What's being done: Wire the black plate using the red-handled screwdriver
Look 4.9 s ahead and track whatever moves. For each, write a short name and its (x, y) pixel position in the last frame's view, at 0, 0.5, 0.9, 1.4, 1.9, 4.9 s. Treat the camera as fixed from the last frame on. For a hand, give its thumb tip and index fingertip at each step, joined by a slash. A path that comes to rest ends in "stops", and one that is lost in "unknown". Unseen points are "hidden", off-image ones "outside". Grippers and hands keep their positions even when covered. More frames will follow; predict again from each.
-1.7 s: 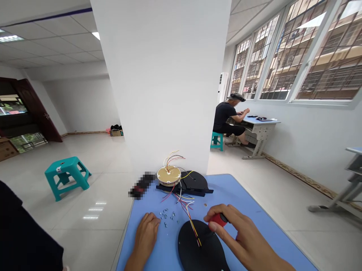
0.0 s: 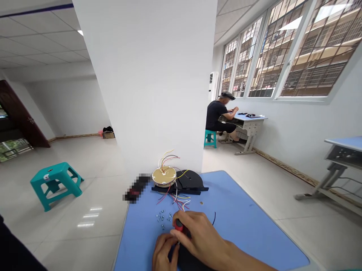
red-handled screwdriver: (179, 227) (174, 224) (175, 225) (173, 226) hidden (195, 226)
left hand: (177, 244)/(181, 240) (175, 242)/(177, 242) (175, 246)/(176, 235) (179, 252)/(180, 235) (180, 254)/(183, 242) unknown
right hand: (171, 230)/(175, 230) (169, 229)/(169, 224) (170, 228)/(168, 223) (169, 231)/(173, 222) (170, 233)/(172, 227) (194, 227)/(189, 231)

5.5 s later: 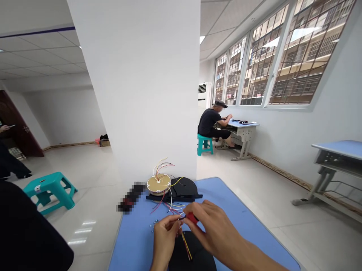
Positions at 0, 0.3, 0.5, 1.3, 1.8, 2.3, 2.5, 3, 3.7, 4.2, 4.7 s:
red-handled screwdriver: (191, 218) (192, 212) (188, 214) (183, 221) (184, 223) (183, 221) (183, 223) (183, 222) (192, 205) (189, 226) (194, 237)
small silver screw: (180, 218) hidden hidden hidden hidden hidden hidden hidden (182, 231) hidden hidden
left hand: (182, 219)/(184, 218) (186, 227)/(190, 225) (183, 231)/(188, 230) (184, 245)/(186, 231) (184, 246)/(187, 232) (185, 246)/(187, 233) (185, 246)/(187, 233) (184, 245)/(187, 233) (156, 238)/(162, 242) (168, 232)/(165, 233) (168, 233)/(167, 229)
right hand: (186, 216)/(188, 220) (190, 211)/(190, 212) (185, 213)/(185, 212) (176, 213)/(178, 212) (180, 217)/(180, 213) (183, 218)/(177, 211) (178, 217)/(178, 211) (181, 214)/(181, 213) (192, 203)/(190, 207) (190, 228)/(186, 230) (194, 236)/(192, 238)

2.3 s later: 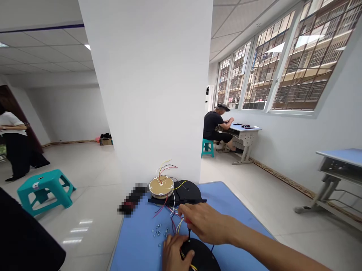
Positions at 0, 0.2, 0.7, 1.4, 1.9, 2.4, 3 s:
red-handled screwdriver: (188, 227) (188, 230) (188, 228) (199, 211) (198, 235) (205, 247) (234, 229)
left hand: (188, 253)/(190, 239) (188, 253)/(190, 239) (188, 252)/(190, 239) (158, 244)/(163, 247) (171, 238)/(168, 239) (171, 238)/(170, 235) (212, 250)/(218, 250)
right hand: (188, 224)/(181, 216) (183, 222)/(183, 216) (186, 219)/(186, 218) (199, 209)/(197, 213) (200, 237)/(195, 239) (204, 245)/(203, 248) (226, 221)/(228, 229)

